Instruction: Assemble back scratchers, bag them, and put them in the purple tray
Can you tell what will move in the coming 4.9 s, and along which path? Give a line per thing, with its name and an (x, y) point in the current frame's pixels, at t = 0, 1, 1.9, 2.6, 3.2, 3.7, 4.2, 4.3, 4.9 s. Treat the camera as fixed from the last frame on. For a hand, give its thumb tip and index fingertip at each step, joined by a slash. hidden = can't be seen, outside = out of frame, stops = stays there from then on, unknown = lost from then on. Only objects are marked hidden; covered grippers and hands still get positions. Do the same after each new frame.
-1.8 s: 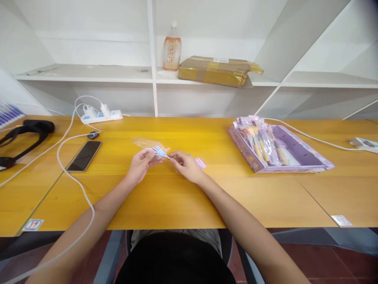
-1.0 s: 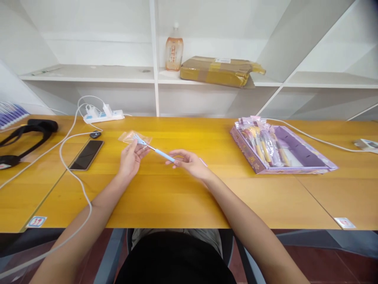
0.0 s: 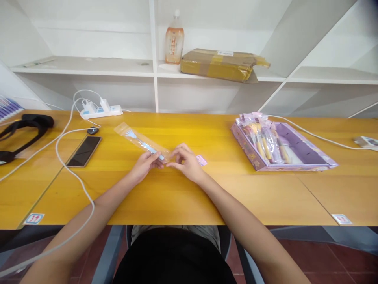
light blue back scratcher: (145, 146) (157, 148) (164, 174) (165, 194) (166, 210) (167, 213) stops
clear plastic bag: (144, 144) (155, 143) (162, 170) (165, 191) (166, 210) (167, 213) stops
small pink label card: (201, 160) (201, 160) (201, 160) (196, 160) (181, 160) (176, 155) (174, 161) (174, 160) (171, 164)
left hand: (161, 152)/(162, 158) (171, 168)/(168, 174) (156, 150)/(156, 146) unknown
right hand: (166, 164)/(171, 158) (168, 163)/(170, 156) (172, 196)/(173, 190) (194, 165)/(198, 163) (176, 165)/(180, 166) (177, 156)/(177, 161) (175, 157)/(176, 156) (174, 157)/(177, 156) (178, 153)/(174, 154)

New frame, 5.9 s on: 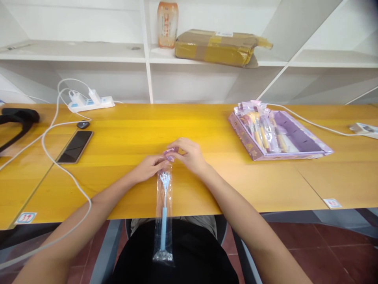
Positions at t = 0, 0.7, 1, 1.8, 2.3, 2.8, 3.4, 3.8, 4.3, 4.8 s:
light blue back scratcher: (164, 210) (163, 208) (163, 209) (162, 207) (164, 200) (165, 200) (165, 200) (166, 197) (165, 198) (159, 171)
clear plastic bag: (164, 208) (163, 206) (162, 207) (162, 206) (164, 198) (165, 198) (165, 198) (165, 197) (165, 198) (157, 168)
small pink label card: (169, 155) (167, 153) (167, 157) (166, 157) (167, 149) (167, 150) (167, 154) (167, 153) (167, 153) (145, 137)
left hand: (169, 162)/(167, 167) (168, 160)/(165, 166) (168, 161)/(166, 167) (168, 158)/(163, 166) (169, 163)/(162, 143) (171, 171)/(168, 145) (171, 170)/(170, 151) (171, 168)/(163, 141) (170, 169)/(168, 155) (154, 144)/(147, 138)
right hand: (167, 153)/(167, 151) (169, 151)/(167, 149) (169, 154)/(165, 153) (174, 142)/(172, 153) (175, 140)/(170, 147) (175, 140)/(169, 147) (175, 140)/(169, 147) (176, 139)/(176, 142) (169, 154)/(171, 156) (158, 167)/(165, 167)

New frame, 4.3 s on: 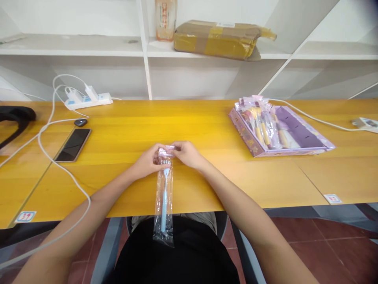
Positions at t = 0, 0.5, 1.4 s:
light blue back scratcher: (164, 196) (158, 169) (264, 134)
clear plastic bag: (164, 196) (156, 165) (263, 131)
small pink label card: (166, 151) (143, 134) (254, 111)
left hand: (169, 167)/(167, 153) (153, 142)/(145, 135) (135, 141)/(138, 140)
right hand: (168, 151)/(170, 154) (157, 164)/(165, 164) (266, 126)/(276, 128)

